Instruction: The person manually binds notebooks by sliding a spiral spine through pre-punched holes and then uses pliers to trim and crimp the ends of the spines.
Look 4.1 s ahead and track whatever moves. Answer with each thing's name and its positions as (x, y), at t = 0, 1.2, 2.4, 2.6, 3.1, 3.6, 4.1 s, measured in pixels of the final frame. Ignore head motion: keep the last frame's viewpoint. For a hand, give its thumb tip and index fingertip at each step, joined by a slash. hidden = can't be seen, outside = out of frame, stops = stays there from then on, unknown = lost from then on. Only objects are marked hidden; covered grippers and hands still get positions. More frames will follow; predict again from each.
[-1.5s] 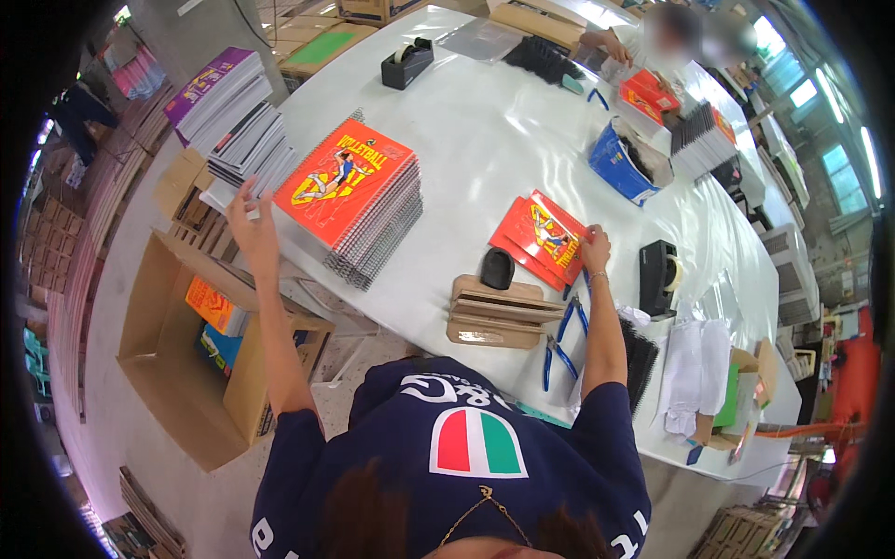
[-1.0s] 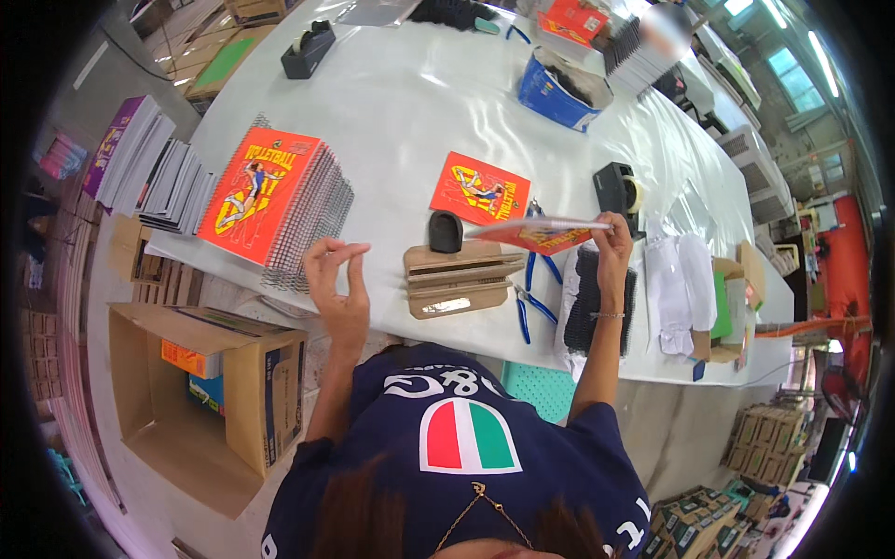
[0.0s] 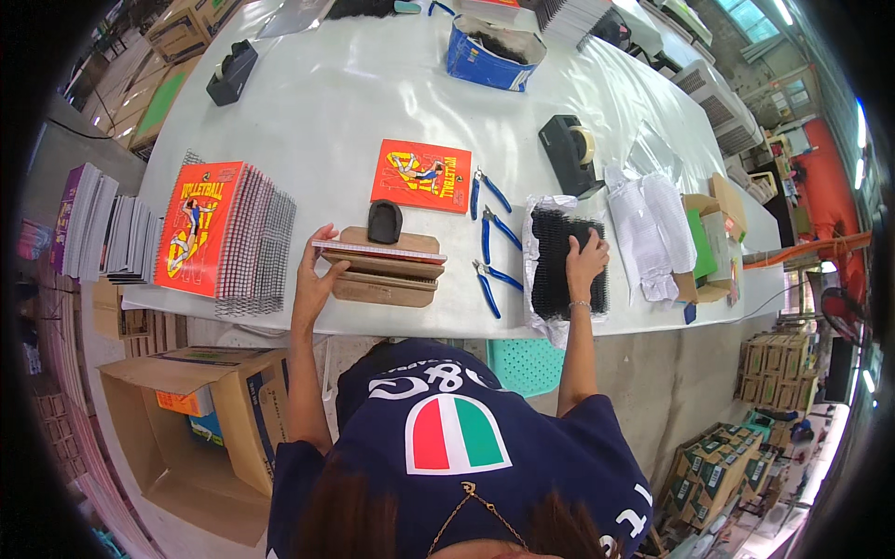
black oval rubber pad: (385, 221) (385, 221) (385, 221) (385, 221) (385, 221) (383, 227) (447, 230)
black spiral coil: hidden hidden (494, 257) (493, 257) (483, 264) (466, 267) (473, 270)
left hand: (349, 266)/(330, 226) (447, 276)/(426, 245) (448, 264)/(433, 251) (448, 262)/(432, 250) (442, 274)/(444, 259) stops
right hand: (579, 238)/(591, 231) (566, 224)/(564, 217) (462, 260)/(456, 252) (461, 260)/(456, 252) (445, 230)/(444, 244) (389, 245)/(367, 223) (437, 252)/(436, 222)

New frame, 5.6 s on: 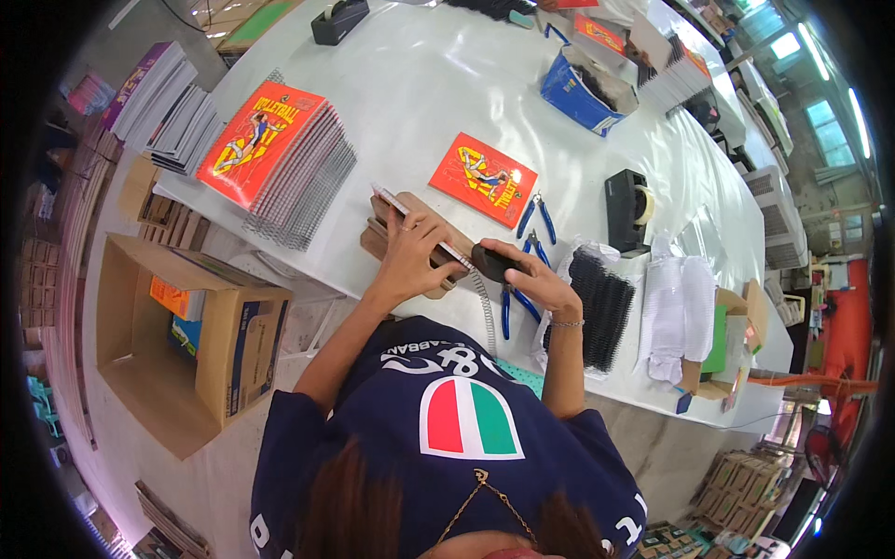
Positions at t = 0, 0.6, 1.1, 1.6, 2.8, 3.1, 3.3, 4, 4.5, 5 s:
black oval rubber pad: (495, 263) (484, 264) (478, 249) (457, 255) (456, 233) (441, 228) (446, 224) (430, 210) (427, 188) (409, 189)
black spiral coil: (481, 291) (482, 285) (487, 280) (486, 289) (473, 268) (468, 266) (462, 260) (453, 252) (448, 244) (446, 243)
left hand: (455, 267)/(443, 246) (458, 269)/(447, 246) (462, 273)/(449, 233) (459, 273)/(453, 221) (419, 232)/(395, 172) (408, 227)/(391, 182) (409, 225)/(393, 189) (399, 217)/(394, 190) (396, 208)/(399, 186) (396, 205)/(401, 179)
right hand: (506, 279)/(485, 247) (501, 286)/(481, 257) (484, 273)/(486, 258) (478, 286)/(480, 268) (487, 255)/(480, 243) (455, 255)/(459, 240) (456, 239)/(461, 232) (438, 226)/(444, 216) (435, 207)/(454, 196) (418, 209)/(435, 206)

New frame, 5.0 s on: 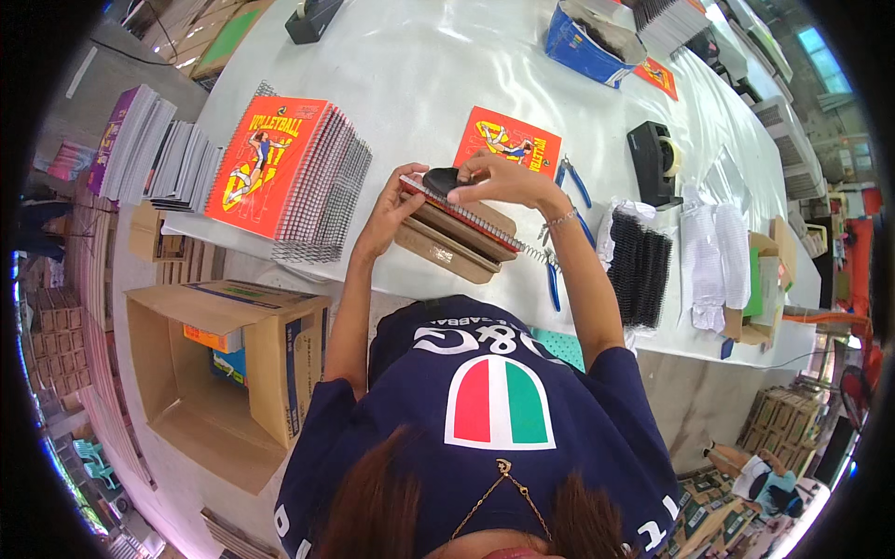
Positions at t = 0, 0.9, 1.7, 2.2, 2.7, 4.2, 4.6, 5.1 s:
orange volleyball notebook: (460, 217) (461, 216) (458, 219) (459, 215) (462, 217) (485, 225) stops
black oval rubber pad: (442, 182) (450, 183) (426, 179) (434, 158) (436, 182) (461, 195) stops
blue-handled pliers: (554, 279) (554, 279) (554, 279) (554, 279) (554, 279) (476, 255) (428, 255) (426, 257)
left hand: (426, 197)/(426, 169) (423, 195)/(418, 158) (421, 191)/(411, 155) (420, 193)/(409, 157) (425, 197)/(415, 161) (431, 220)/(433, 209) stops
right hand: (452, 199)/(467, 190) (450, 197)/(483, 193) (432, 195)/(449, 193) (438, 135)/(433, 165) (425, 171)/(443, 184) (468, 264)/(495, 235) (424, 262)/(437, 233) (420, 263)/(436, 236)

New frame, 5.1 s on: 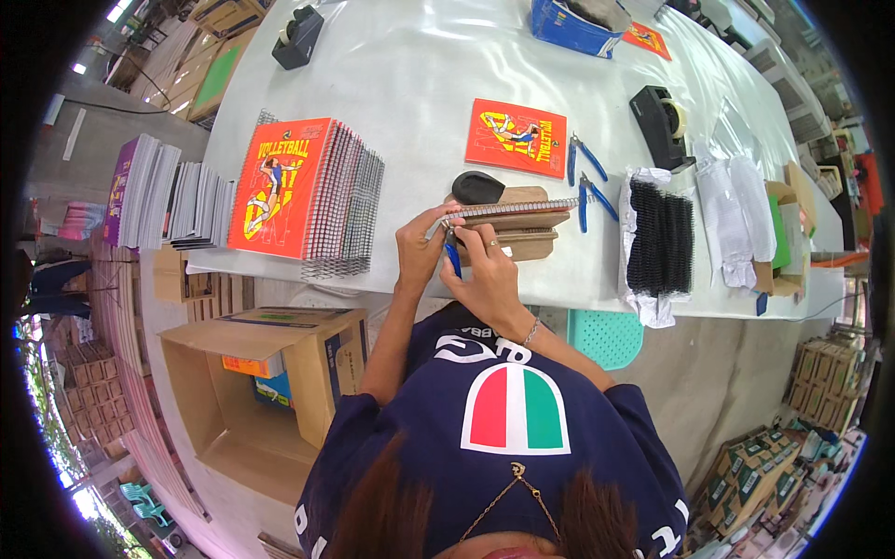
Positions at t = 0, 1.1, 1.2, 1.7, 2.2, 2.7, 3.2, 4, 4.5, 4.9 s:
orange volleyball notebook: (512, 212) (511, 210) (511, 209) (510, 209) (210, 167) (289, 181) (288, 181) (279, 183) stops
orange volleyball notebook: (517, 137) (517, 137) (517, 137) (517, 137) (517, 137) (517, 137) (517, 137) (519, 137) (587, 141) (598, 207)
blue-handled pliers: (453, 253) (455, 267) (463, 266) (585, 257) (586, 258) (587, 250) (595, 262) stops
black spiral coil: (506, 208) (505, 203) (506, 202) (509, 205) (206, 140) (250, 179) (251, 175) (244, 176) stops
left hand: (448, 222)/(454, 205) (444, 218)/(447, 201) (444, 218)/(446, 201) (441, 215)/(443, 198) (109, 135)/(122, 108) (268, 144)/(265, 131) (253, 170)/(244, 157) (262, 157)/(239, 132) (436, 183)/(437, 171) (429, 188)/(443, 180)
right hand: (448, 260)/(459, 231) (452, 239)/(457, 222) (459, 241)/(456, 231) (580, 261)/(585, 243) (579, 257)/(586, 241) (586, 252)/(591, 239) (566, 165)/(562, 160) (554, 144)/(569, 133) (613, 165)/(623, 147) (625, 209)/(640, 200)

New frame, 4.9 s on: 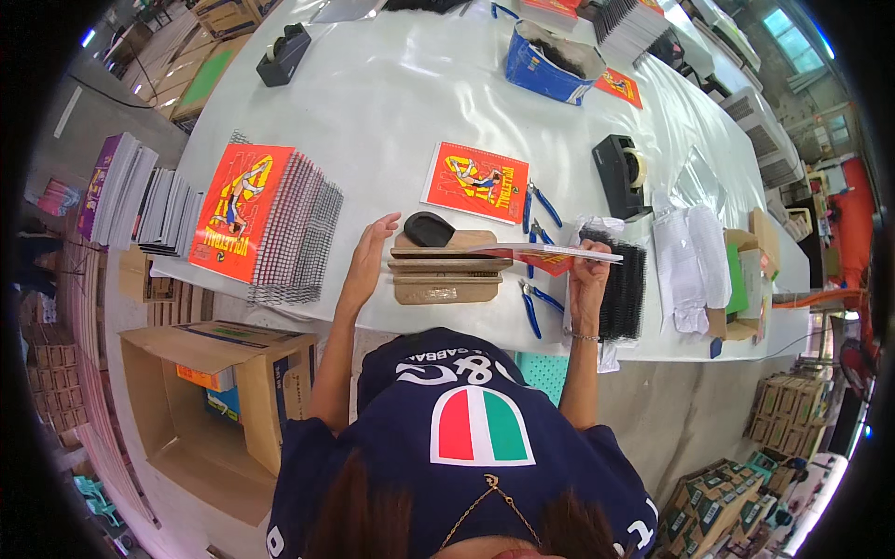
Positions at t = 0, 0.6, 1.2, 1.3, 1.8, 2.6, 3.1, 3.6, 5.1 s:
orange volleyball notebook: (545, 254) (417, 247) (429, 246) (425, 245) (423, 244) (422, 256) (422, 244) (421, 240) (416, 247)
black oval rubber pad: (428, 229) (428, 229) (428, 229) (428, 229) (428, 229) (428, 229) (428, 229) (428, 229) (489, 263)
black spiral coil: hidden hidden hidden hidden (554, 263) (525, 272) (524, 271) (526, 272) (511, 293)
left hand: (381, 226)/(397, 217) (391, 259)/(373, 214) (418, 262)/(387, 227) (449, 275)/(429, 239) (486, 268)/(467, 254) (473, 283)/(467, 269) (483, 268)/(476, 250) (483, 270)/(482, 254) (477, 287)/(479, 274)
right hand: (574, 256)/(589, 248) (588, 260)/(596, 232) (611, 257)/(618, 252) (617, 256)/(623, 251) (529, 264)/(524, 249) (494, 272)/(490, 270) (495, 276)/(497, 268) (498, 263)/(501, 265) (504, 268)/(482, 242)

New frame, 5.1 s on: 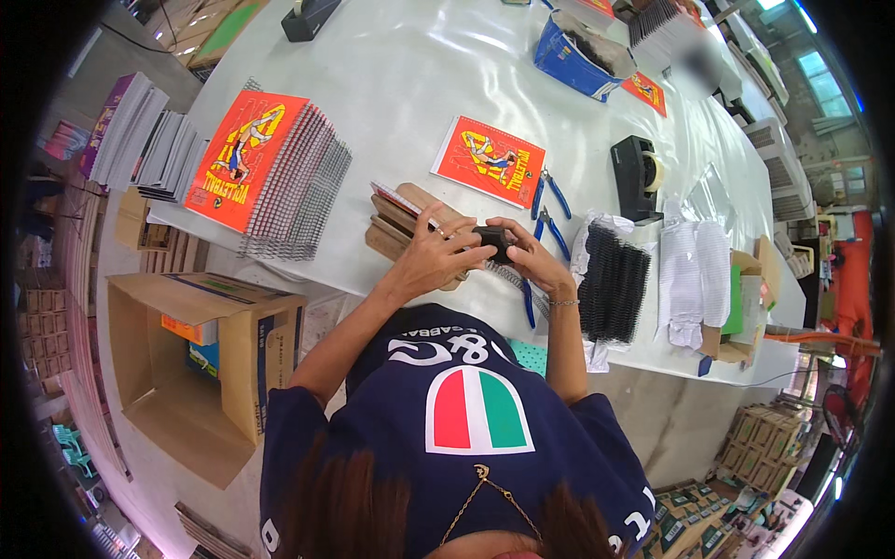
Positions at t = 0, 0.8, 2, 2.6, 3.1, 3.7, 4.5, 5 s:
black oval rubber pad: (494, 243) (497, 237) (472, 234) (457, 221) (439, 239) (419, 223) (432, 168) (421, 173)
black spiral coil: (512, 278) (511, 272) (498, 269) (490, 263) (486, 267) (476, 258) (459, 237) (459, 237)
left hand: (477, 267)/(481, 253) (470, 259)/(454, 233) (471, 260)/(451, 199) (449, 246)/(423, 181) (413, 231)/(391, 198) (398, 219)/(388, 197) (388, 201)/(384, 177) (387, 196)/(386, 167)
right hand: (508, 251)/(489, 222) (491, 257)/(485, 227) (471, 246)/(457, 211) (452, 248)/(443, 205) (438, 270)/(424, 212) (410, 242)/(404, 206) (410, 178)/(429, 162) (411, 172)/(413, 166)

